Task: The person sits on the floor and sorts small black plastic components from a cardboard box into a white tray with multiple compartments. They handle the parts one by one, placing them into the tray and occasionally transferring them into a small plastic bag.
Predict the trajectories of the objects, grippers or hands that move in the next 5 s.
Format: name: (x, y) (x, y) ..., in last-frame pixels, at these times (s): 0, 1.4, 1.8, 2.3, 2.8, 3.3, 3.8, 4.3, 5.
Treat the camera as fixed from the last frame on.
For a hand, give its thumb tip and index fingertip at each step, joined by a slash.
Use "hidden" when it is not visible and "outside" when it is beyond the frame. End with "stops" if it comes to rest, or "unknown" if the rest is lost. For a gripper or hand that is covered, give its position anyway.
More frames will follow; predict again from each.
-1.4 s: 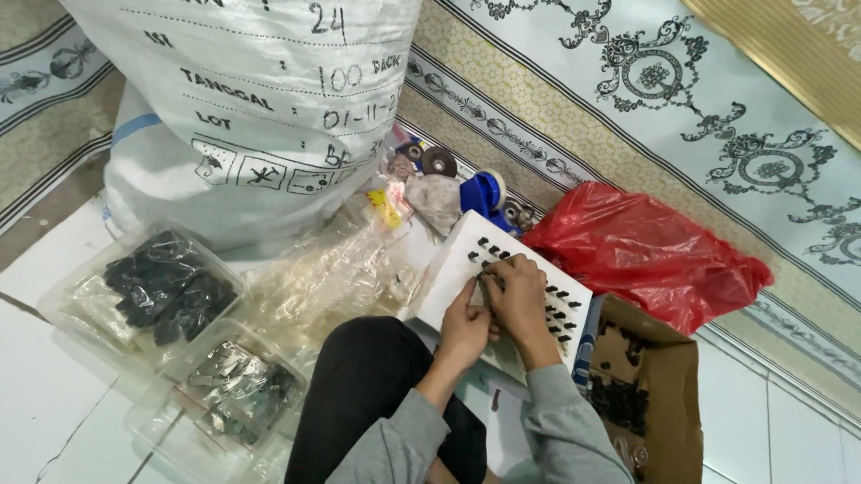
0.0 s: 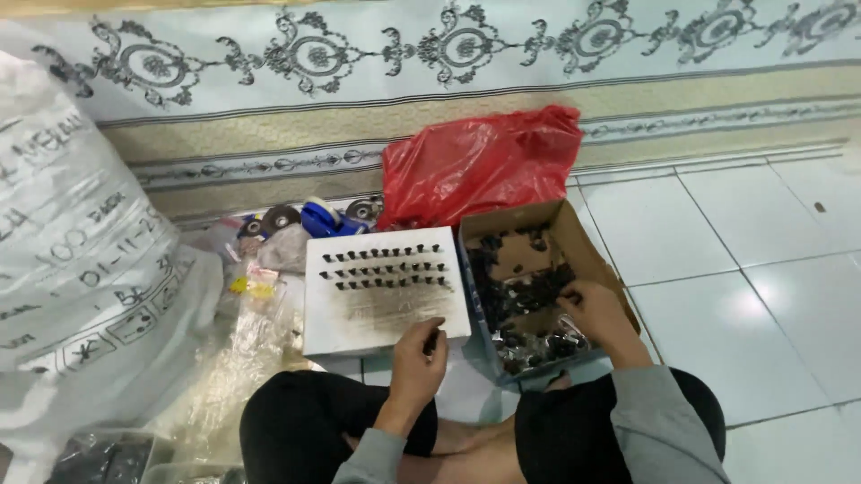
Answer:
small black plastic component: hidden hidden hidden hidden (543, 279) (538, 278) (536, 284) (515, 293) (414, 292)
left hand: (443, 334)/(445, 317) (555, 285)/(554, 288) (538, 295)/(540, 293) (546, 297)/(545, 300) (542, 282)/(539, 277) (529, 284)/(524, 275) (530, 288)/(528, 278) (510, 298)/(510, 289) (402, 305)/(394, 285)
right hand: (559, 299)/(561, 296) (561, 296)/(556, 299) (550, 296)/(546, 298) (561, 294)/(556, 298) (552, 279)/(548, 280) (552, 278)/(546, 281) (545, 283)/(542, 290) (523, 292)/(521, 295) (426, 293)/(430, 286)

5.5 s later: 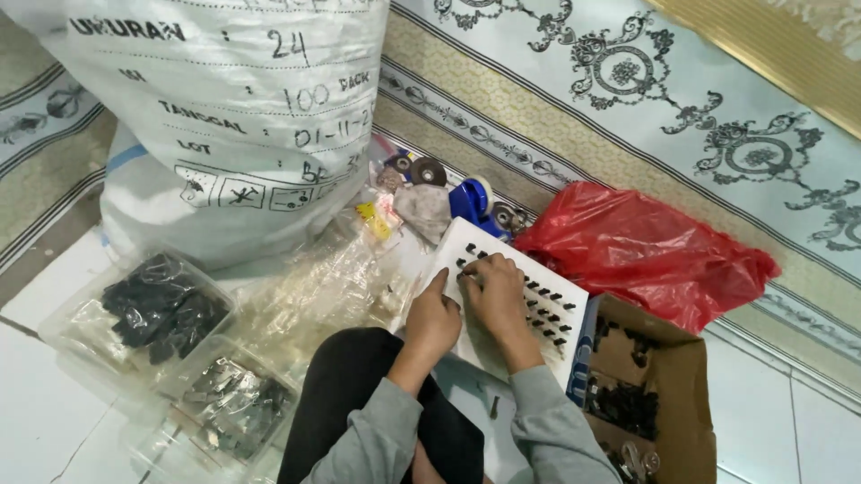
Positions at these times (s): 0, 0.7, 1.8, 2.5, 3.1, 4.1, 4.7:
left hand: (447, 298)/(442, 271) (453, 300)/(448, 272) (460, 290)/(442, 260) (515, 398)/(520, 380) (481, 470)/(488, 458) (275, 314)/(284, 305) (503, 454)/(487, 406)
right hand: (468, 281)/(466, 276) (462, 280)/(463, 275) (499, 437)/(493, 434) (479, 461)/(472, 463) (487, 479)/outside outside outside

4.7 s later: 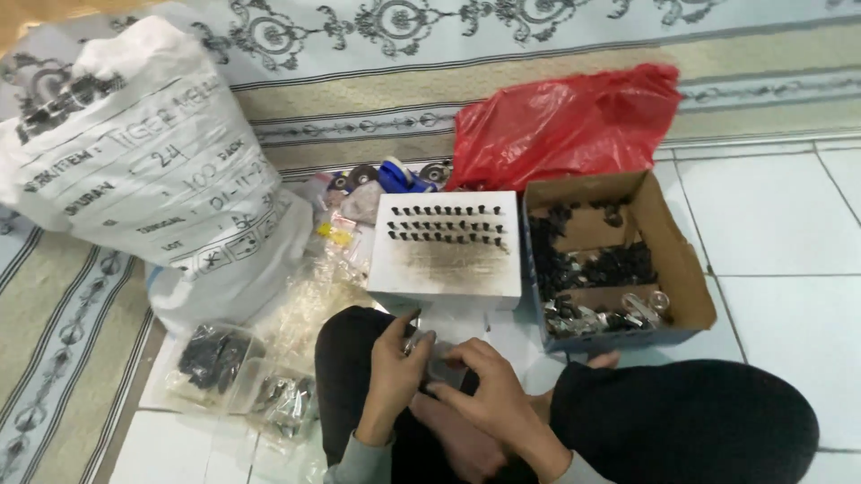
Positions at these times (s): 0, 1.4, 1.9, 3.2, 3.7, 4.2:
small clear plastic bag: (441, 366) (488, 338) (479, 341) (486, 337) stops
left hand: (431, 332)/(420, 309) (483, 349)/(489, 349) (463, 341)/(467, 349) (466, 332)/(481, 327) (466, 344)/(468, 339) (469, 331)/(477, 336)
right hand: (430, 385)/(436, 362) (501, 346)/(495, 338) (497, 355)/(493, 348) (501, 340)/(495, 324) (507, 338)/(502, 329) (498, 342)/(497, 336)

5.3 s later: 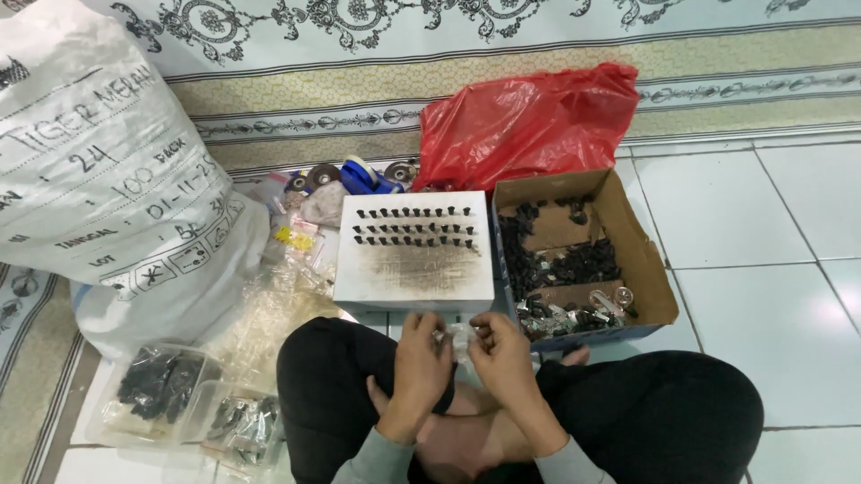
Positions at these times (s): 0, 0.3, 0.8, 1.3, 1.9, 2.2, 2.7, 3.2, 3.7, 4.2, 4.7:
small clear plastic bag: (460, 339) (465, 305) (422, 270) (417, 267) (420, 265) (416, 266) (422, 275) (416, 271) (411, 268) stops
bunch of small black components: hidden hidden (482, 243) (474, 231) (478, 215) (417, 241) (428, 267) hidden hidden hidden hidden
bunch of small black components: hidden hidden hidden hidden hidden hidden hidden hidden (474, 235) (481, 219) (441, 220)
left hand: (447, 337)/(443, 333) (449, 302)/(459, 295) (403, 269)/(407, 261) (396, 267)/(402, 261) (401, 265)/(405, 261) (409, 263)/(412, 261) (410, 266)/(420, 259) (387, 266)/(396, 258) stops
right hand: (473, 339)/(470, 325) (485, 314)/(486, 298) (466, 249)/(480, 231) (474, 238)/(471, 219) (474, 219)/(471, 208) (426, 248)/(409, 235) (432, 273)/(427, 273) (468, 263)/(481, 246) (467, 239)/(473, 220) (471, 226)/(474, 215) (442, 224)/(439, 216)

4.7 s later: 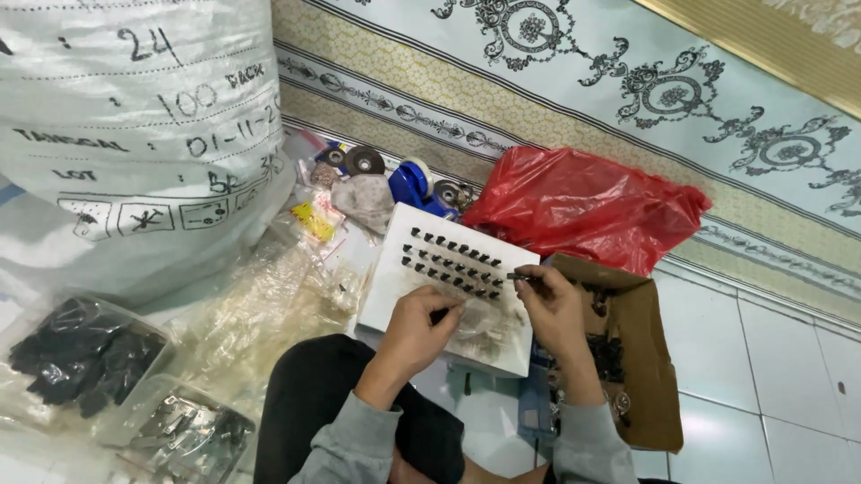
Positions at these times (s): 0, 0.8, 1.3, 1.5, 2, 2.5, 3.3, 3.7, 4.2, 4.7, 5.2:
small clear plastic bag: (475, 319) (468, 330) (468, 327) (467, 325) (466, 322) (469, 321) (462, 335) (464, 325) stops
bunch of small black components: hidden hidden (498, 297) (505, 294) (514, 276) (510, 279) (470, 331) hidden hidden hidden hidden
bunch of small black components: hidden hidden hidden hidden hidden hidden hidden hidden (498, 289) (502, 275) (502, 267)
left hand: (460, 307)/(464, 301) (450, 326)/(453, 314) (445, 322)/(452, 311) (443, 320)/(452, 309) (444, 318)/(452, 309) (449, 315)/(455, 306) (459, 318)/(462, 305) (444, 306)/(449, 301) (442, 303)/(445, 297) (442, 301)/(445, 295) (443, 302)/(450, 289)
right hand: (520, 282)/(517, 272) (486, 333)/(487, 323) (490, 299)/(498, 285) (498, 295)/(501, 288) (505, 275)/(510, 264) (505, 288)/(507, 272) (469, 343)/(463, 319) (496, 310)/(504, 292) (489, 293)/(495, 277) (494, 276)/(496, 269) (498, 270)/(497, 259)

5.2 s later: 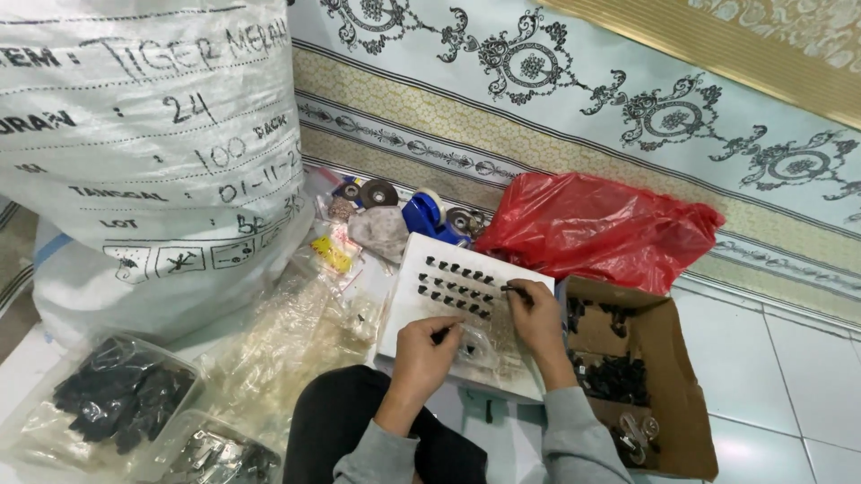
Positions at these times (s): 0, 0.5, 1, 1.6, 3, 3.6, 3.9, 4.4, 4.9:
bunch of small black components: (515, 290) (479, 347) (482, 356) hidden hidden hidden hidden hidden hidden
bunch of small black components: hidden hidden hidden hidden (497, 283) (476, 344) hidden hidden hidden
left hand: (458, 328)/(464, 315) (458, 328)/(459, 322) (464, 329)/(465, 326) (457, 349)/(461, 333) (448, 331)/(454, 321) (461, 331)/(458, 326) (462, 332)/(458, 325) (439, 329)/(447, 318) (441, 326)/(448, 315)
right hand: (512, 293)/(510, 283) (475, 348)/(468, 338) (466, 360)/(464, 346) (495, 350)/(491, 337) (493, 288)/(494, 268) (476, 346)/(464, 331) (478, 348)/(482, 318) (477, 316)/(493, 304) (480, 301)/(490, 282)

